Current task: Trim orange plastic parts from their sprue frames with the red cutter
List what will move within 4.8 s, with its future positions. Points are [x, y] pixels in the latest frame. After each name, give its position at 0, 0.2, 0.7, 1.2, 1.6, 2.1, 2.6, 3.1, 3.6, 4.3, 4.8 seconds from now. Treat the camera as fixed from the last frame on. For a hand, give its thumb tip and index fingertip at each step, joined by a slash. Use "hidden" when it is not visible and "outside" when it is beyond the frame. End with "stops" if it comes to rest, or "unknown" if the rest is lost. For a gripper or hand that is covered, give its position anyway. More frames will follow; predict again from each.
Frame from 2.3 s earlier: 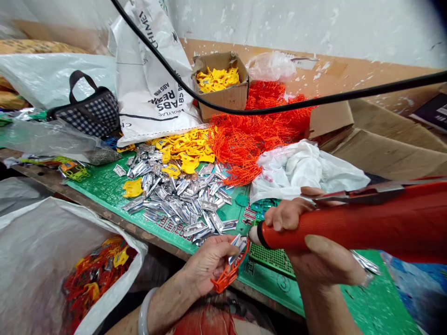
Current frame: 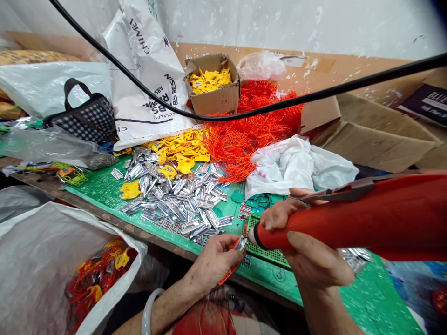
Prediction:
red corded electric screwdriver: [367, 221] [367, 219] [375, 221] [380, 222] [383, 228] [381, 224] [374, 221] [377, 224] [370, 230] [367, 233] [382, 225]
orange toy car frame with green roof: [234, 258] [233, 256] [236, 247] [239, 253] [238, 254] [238, 256] [238, 257] [244, 247] [245, 246] [235, 259] [229, 248]
left hand: [248, 257]/[253, 254] [249, 253]/[253, 248] [249, 244]/[247, 235] [251, 245]/[252, 245] [251, 244]/[249, 247] [250, 247]/[251, 250] [253, 251]/[248, 246] [256, 254]/[255, 249] [254, 252]/[252, 251] [250, 250]/[247, 248] [240, 238]/[237, 237]
right hand: [291, 229]/[295, 193] [291, 227]/[298, 191] [305, 232]/[307, 190] [310, 235]/[311, 191] [326, 239]/[328, 197] [314, 240]/[314, 197] [301, 233]/[308, 211] [301, 237]/[310, 198] [288, 236]/[302, 205] [276, 241]/[290, 210] [307, 234]/[318, 195]

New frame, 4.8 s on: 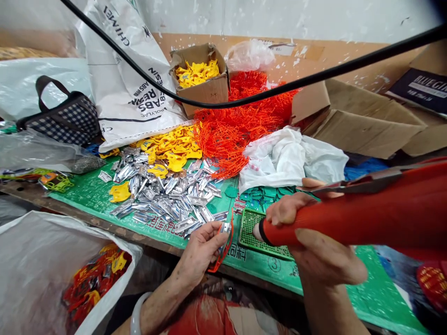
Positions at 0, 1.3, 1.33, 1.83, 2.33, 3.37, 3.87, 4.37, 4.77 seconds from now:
red corded electric screwdriver: [367, 212] [305, 186] [305, 186] [300, 186] [336, 199] [314, 200] [322, 224] [337, 235] [383, 231]
left hand: [233, 234]/[231, 233] [227, 228]/[225, 230] [226, 227]/[224, 230] [231, 225]/[232, 225] [234, 225]/[233, 227] [237, 227]/[233, 230] [240, 225]/[238, 232] unknown
right hand: [295, 226]/[305, 186] [258, 197]/[271, 183] [257, 197]/[271, 182] [255, 195]/[269, 190] [276, 212]/[289, 173] [251, 223]/[254, 202] [236, 235]/[249, 207] [249, 243]/[262, 208] [287, 242]/[305, 197]

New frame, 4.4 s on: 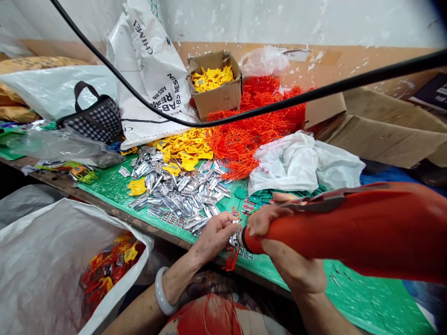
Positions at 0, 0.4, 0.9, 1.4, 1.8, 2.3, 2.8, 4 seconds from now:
red corded electric screwdriver: [349, 228] [397, 230] [419, 288] [349, 210] [445, 149] stops
orange toy car frame with green roof: [234, 246] [234, 244] [223, 262] [213, 301] [194, 268] [181, 256] [204, 255] [215, 250]
right hand: [261, 237]/[275, 205] [300, 237]/[319, 196] [302, 258]/[318, 246] [295, 213]/[301, 207] [220, 187]/[218, 171] [176, 169]/[180, 162] unknown

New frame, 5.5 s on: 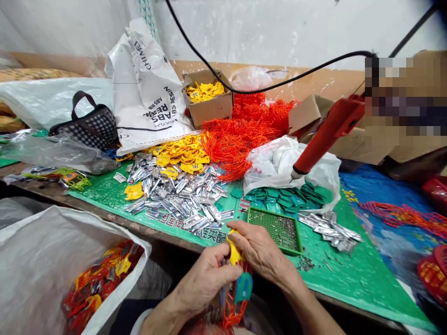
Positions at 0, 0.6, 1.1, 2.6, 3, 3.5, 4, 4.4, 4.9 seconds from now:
red corded electric screwdriver: [330, 133] [330, 133] [330, 133] [295, 171] [296, 172] [296, 173] [336, 172] [325, 193] [327, 197]
yellow toy car hood: [234, 248] [234, 251] [245, 253] [239, 250] [242, 249] [241, 247] stops
left hand: [244, 275]/[249, 265] [242, 242]/[237, 255] [249, 253]/[248, 268] [243, 253]/[247, 257] [247, 252]/[250, 256] [246, 251]/[248, 255] [246, 249]/[248, 253] [246, 247]/[247, 249] [246, 249]/[248, 254]
right hand: [230, 233]/[223, 236] [235, 228]/[236, 239] [264, 227]/[260, 216] [261, 183]/[270, 174] [261, 184]/[269, 187] [261, 186]/[267, 183] [284, 188]/[297, 165] [273, 210]/[291, 175] [262, 215]/[276, 186]

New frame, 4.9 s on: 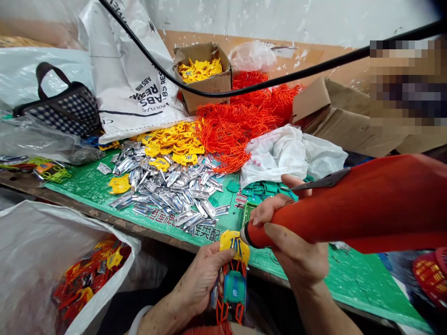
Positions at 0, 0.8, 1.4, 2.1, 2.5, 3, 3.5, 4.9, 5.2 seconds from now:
red corded electric screwdriver: [353, 207] [389, 198] [314, 170] [309, 173] [327, 171] [383, 218] [363, 220] [370, 245] [402, 187]
orange toy car frame with green roof: [233, 288] [230, 287] [229, 283] [231, 284] [232, 279] [232, 278] [232, 277] [228, 284] [237, 294]
yellow toy car hood: [235, 246] [233, 244] [232, 241] [232, 242] [230, 237] [228, 236] [228, 235] [227, 242] [241, 250]
left hand: [241, 251]/[242, 255] [238, 251]/[240, 255] [237, 246]/[236, 254] [237, 248]/[237, 254] [237, 243]/[237, 246] [236, 240]/[235, 242] [234, 238]/[234, 243] [235, 246]/[234, 250] [247, 258]/[251, 259]
right hand: [261, 221]/[279, 185] [281, 213]/[300, 181] [264, 181]/[276, 165] [262, 183]/[270, 176] [271, 181]/[282, 174] [281, 226]/[307, 177] [262, 227]/[289, 181] [263, 242]/[286, 205] [301, 198]/[323, 175]

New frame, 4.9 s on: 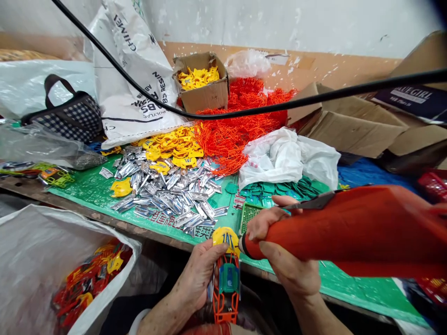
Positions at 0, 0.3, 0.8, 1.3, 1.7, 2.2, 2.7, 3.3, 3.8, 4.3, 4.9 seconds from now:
red corded electric screwdriver: [346, 231] [373, 180] [306, 174] [301, 178] [317, 172] [310, 175] [304, 179] [328, 172] [411, 177] [426, 170] [416, 167]
orange toy car frame with green roof: [227, 281] [236, 290] [236, 285] [232, 281] [232, 277] [231, 275] [230, 276] [230, 272] [240, 246] [253, 248] [257, 247]
yellow toy car hood: [226, 241] [239, 247] [240, 244] [237, 243] [238, 239] [235, 237] [235, 237] [233, 233] [243, 212] [255, 213] [257, 211]
left hand: [234, 244]/[233, 248] [245, 255]/[249, 257] [239, 248]/[246, 251] [234, 243]/[241, 248] [234, 239]/[238, 245] [230, 236]/[232, 243] [230, 236]/[233, 243] [232, 237]/[233, 237] [244, 223]/[250, 217] [257, 223]/[263, 218] [261, 220]/[264, 216]
right hand: [257, 236]/[278, 201] [292, 195]/[311, 173] [262, 187]/[270, 180] [256, 189]/[267, 173] [267, 186]/[276, 180] [261, 192]/[273, 170] [259, 193]/[265, 190] [273, 189]/[282, 186] [344, 196]/[348, 150] [358, 197]/[360, 147] [345, 197]/[346, 150]

